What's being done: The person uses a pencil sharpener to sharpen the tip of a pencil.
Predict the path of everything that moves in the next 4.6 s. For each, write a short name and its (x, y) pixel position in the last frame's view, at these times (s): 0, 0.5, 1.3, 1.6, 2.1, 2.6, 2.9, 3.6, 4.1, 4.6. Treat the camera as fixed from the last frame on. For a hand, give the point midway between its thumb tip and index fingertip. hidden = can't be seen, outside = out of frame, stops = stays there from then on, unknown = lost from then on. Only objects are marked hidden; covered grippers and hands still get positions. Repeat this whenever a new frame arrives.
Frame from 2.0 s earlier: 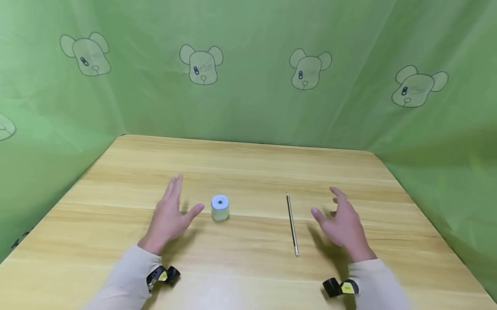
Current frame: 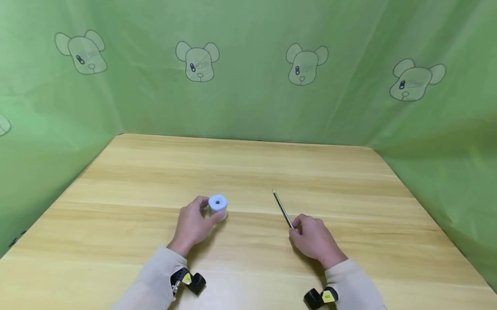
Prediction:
green pencil sharpener with blue lid: (217, 207) (216, 204) (211, 202) (213, 203) (217, 203) (221, 206) (224, 208) (225, 213) stops
dark striped pencil: (286, 214) (292, 199) (290, 196) (290, 198) (277, 203) (270, 207) (267, 208) (262, 212) stops
left hand: (231, 206) (230, 201) (230, 199) (233, 199) (236, 202) (239, 205) (242, 208) (244, 214) stops
right hand: (303, 227) (316, 210) (320, 205) (318, 203) (308, 205) (299, 208) (298, 209) (291, 214) (287, 219) (285, 213)

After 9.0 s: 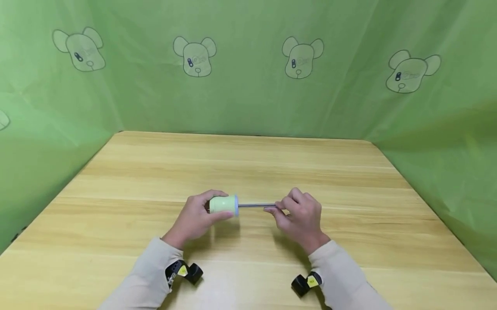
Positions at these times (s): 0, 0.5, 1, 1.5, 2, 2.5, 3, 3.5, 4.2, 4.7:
dark striped pencil: (256, 205) (258, 214) (256, 203) (255, 205) (257, 205) (254, 204) (260, 215) (254, 202) stops
right hand: (284, 207) (285, 217) (283, 204) (282, 207) (280, 206) (283, 204) (284, 217) (279, 203) (278, 209) (277, 204)

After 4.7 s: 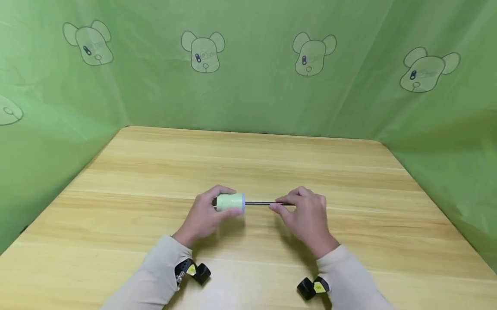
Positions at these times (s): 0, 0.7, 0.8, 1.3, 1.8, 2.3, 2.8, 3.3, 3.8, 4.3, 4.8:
green pencil sharpener with blue lid: (231, 202) (228, 204) (229, 205) (235, 213) (230, 202) (230, 204) (233, 206) (229, 203) (225, 201) (226, 203) (234, 209)
dark striped pencil: (262, 203) (260, 206) (260, 206) (267, 216) (261, 202) (262, 205) (263, 211) (263, 203) (260, 202) (260, 205) (266, 214)
left hand: (251, 202) (251, 203) (252, 203) (257, 213) (253, 202) (253, 204) (256, 207) (252, 203) (248, 200) (249, 202) (255, 207)
right hand: (284, 205) (286, 207) (286, 207) (287, 219) (282, 201) (286, 208) (282, 214) (286, 200) (291, 205) (289, 208) (295, 215)

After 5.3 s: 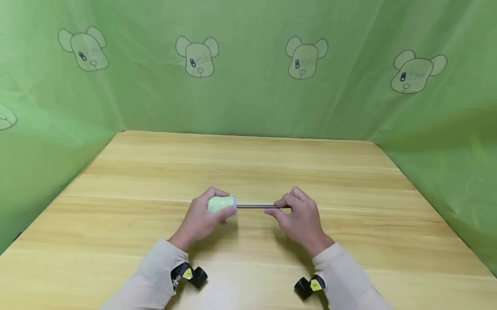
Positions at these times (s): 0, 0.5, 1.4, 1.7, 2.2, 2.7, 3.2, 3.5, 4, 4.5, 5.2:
dark striped pencil: (256, 207) (256, 208) (255, 206) (255, 206) (258, 204) (256, 204) (257, 210) (260, 216) (259, 212) (257, 206) (257, 205)
right hand: (282, 210) (283, 213) (281, 207) (281, 209) (281, 204) (282, 205) (281, 215) (284, 220) (280, 216) (281, 209) (282, 206)

